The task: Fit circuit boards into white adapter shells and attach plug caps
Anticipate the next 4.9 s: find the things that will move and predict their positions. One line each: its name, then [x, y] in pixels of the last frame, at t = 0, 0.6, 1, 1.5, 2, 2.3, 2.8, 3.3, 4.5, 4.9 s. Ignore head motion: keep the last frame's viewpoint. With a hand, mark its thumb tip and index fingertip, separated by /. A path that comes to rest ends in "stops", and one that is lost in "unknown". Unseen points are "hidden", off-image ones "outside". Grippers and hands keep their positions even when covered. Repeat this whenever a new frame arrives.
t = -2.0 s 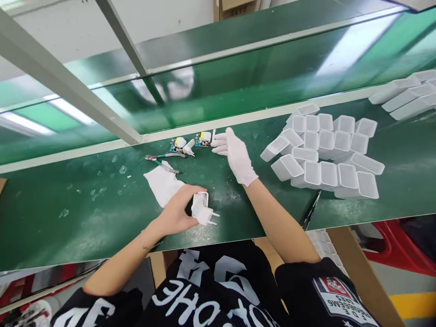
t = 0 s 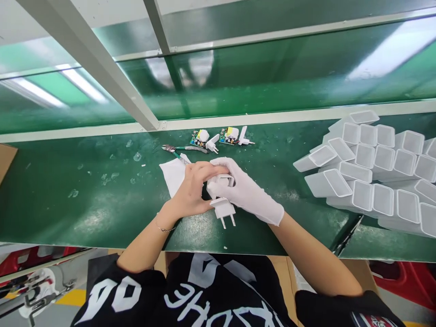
white adapter shell with fitted board and plug cap: [221, 190] [219, 189] [219, 186] [214, 181] [218, 185] [217, 186] [215, 184] [222, 189] [197, 165] [213, 178]
left hand: [228, 200]/[224, 172] [225, 202]/[217, 172] [228, 216]/[211, 166] [220, 192]/[206, 169] [220, 190]/[214, 175] [223, 192]/[216, 171] [216, 187]/[218, 168] [225, 198]/[225, 173] [180, 156]/[207, 154] [224, 198]/[203, 154]
right hand: [211, 186]/[210, 168] [221, 174]/[211, 157] [234, 156]/[209, 165] [249, 181]/[222, 199] [253, 168]/[237, 195] [245, 152]/[236, 155] [226, 185]/[240, 191] [219, 176]/[212, 167] [243, 148]/[221, 158] [238, 150]/[219, 160]

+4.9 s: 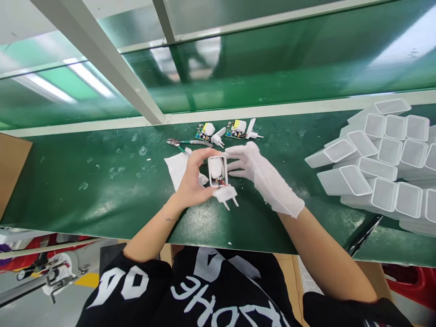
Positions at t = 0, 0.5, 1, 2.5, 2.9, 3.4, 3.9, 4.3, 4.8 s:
white adapter shell with fitted board and plug cap: [218, 173] [227, 179] [186, 93] hidden hidden [84, 106] [84, 106] [84, 106] hidden
white adapter shell: [330, 153] [330, 153] [330, 153] [332, 149] [301, 152] [212, 168] [207, 179] [205, 195] hidden
circuit board with white plug cap: [238, 129] [238, 129] [244, 126] [351, 248] [319, 227] [280, 184] [245, 169] [232, 197] [221, 203]
left hand: [229, 193]/[209, 148] [233, 201]/[220, 160] [191, 98]/[169, 73] [312, 167]/[328, 157] [305, 161]/[298, 160] [217, 183]/[214, 152] [195, 177]/[219, 165] [208, 168]/[212, 193] unknown
right hand: [246, 143]/[225, 154] [220, 173]/[214, 162] [251, 139]/[251, 127] [426, 265]/[358, 245] [370, 246]/[318, 223] [284, 196]/[288, 182] [243, 190]/[253, 166] [229, 213]/[226, 205] [216, 216]/[221, 209]

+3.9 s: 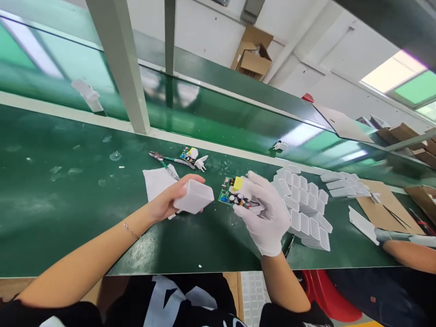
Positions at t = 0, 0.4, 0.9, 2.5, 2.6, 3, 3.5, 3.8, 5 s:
white adapter shell: [194, 196] [188, 212] hidden [184, 217] [186, 218] [183, 208] [183, 204] [185, 203] [207, 198]
circuit board with white plug cap: [233, 191] [218, 213] [208, 216] [198, 219] [197, 219] [189, 208] [189, 204] [190, 201] [215, 201]
circuit board with white plug cap: [279, 146] [279, 146] [279, 146] [279, 146] [279, 146] [227, 132] [221, 130] [218, 182] [218, 182]
left hand: [194, 192]/[206, 186] [198, 186]/[198, 210] unknown
right hand: [229, 208]/[244, 188] [214, 229]/[218, 219] [206, 230]/[210, 224] [198, 254]/[195, 225] unknown

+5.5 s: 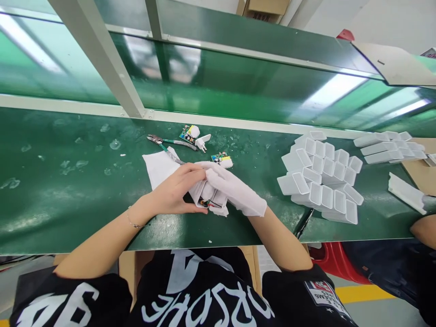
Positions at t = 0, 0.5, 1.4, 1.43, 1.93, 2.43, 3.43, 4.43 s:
white adapter shell: [204, 192] [203, 190] [198, 201] [202, 202] [204, 197] [208, 183] [206, 185] [176, 157]
circuit board with white plug cap: [209, 194] [208, 193] [201, 204] [209, 204] [215, 200] [220, 185] [222, 188] hidden
left hand: [207, 214]/[214, 175] [208, 217]/[211, 166] [212, 224]/[211, 192] [211, 223]/[211, 194] [218, 213]/[226, 188] [221, 201]/[224, 156] [210, 192]/[256, 178] [166, 145]/[194, 143]

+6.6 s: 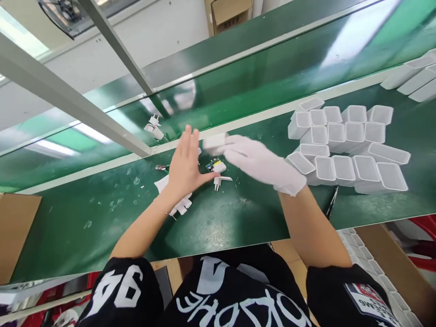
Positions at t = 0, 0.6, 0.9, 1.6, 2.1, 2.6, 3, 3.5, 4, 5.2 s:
white adapter shell: [215, 144] [176, 182] [173, 187] [178, 189] [181, 190] [180, 191] [180, 191] [181, 191] [180, 192] [188, 202]
circuit board with white plug cap: [218, 167] [216, 168] [212, 164] [199, 191] [199, 194] [199, 196] [200, 196] [199, 196] [199, 198] [203, 209]
left hand: [214, 169]/[195, 132] [193, 185]/[180, 173] [194, 192]/[184, 177] [201, 201]/[192, 179] [201, 201]/[192, 179] [201, 201]/[192, 180] [200, 200]/[191, 179] [202, 201]/[192, 180] [200, 201]/[192, 182] [206, 213]/[200, 193]
right hand: [223, 159]/[206, 160] [213, 177]/[222, 167] [215, 176]/[214, 162] [206, 195]/[199, 191] [205, 198]/[197, 193] [206, 198]/[197, 194] [207, 199]/[197, 195] [207, 201]/[195, 196] [205, 200]/[197, 199] unknown

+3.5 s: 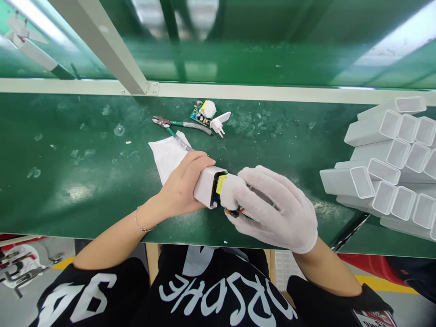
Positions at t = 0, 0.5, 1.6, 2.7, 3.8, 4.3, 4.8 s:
white adapter shell: [209, 186] [209, 188] [217, 207] [226, 221] [232, 191] [231, 190] [239, 196]
circuit board with white plug cap: [222, 190] [222, 192] [223, 209] [221, 218] [235, 193] stops
left hand: [216, 191]/[221, 165] [217, 191]/[221, 169] [226, 215]/[231, 189] [237, 238]/[242, 198] [230, 200]/[249, 180] [236, 201]/[244, 177] [240, 206]/[247, 178]

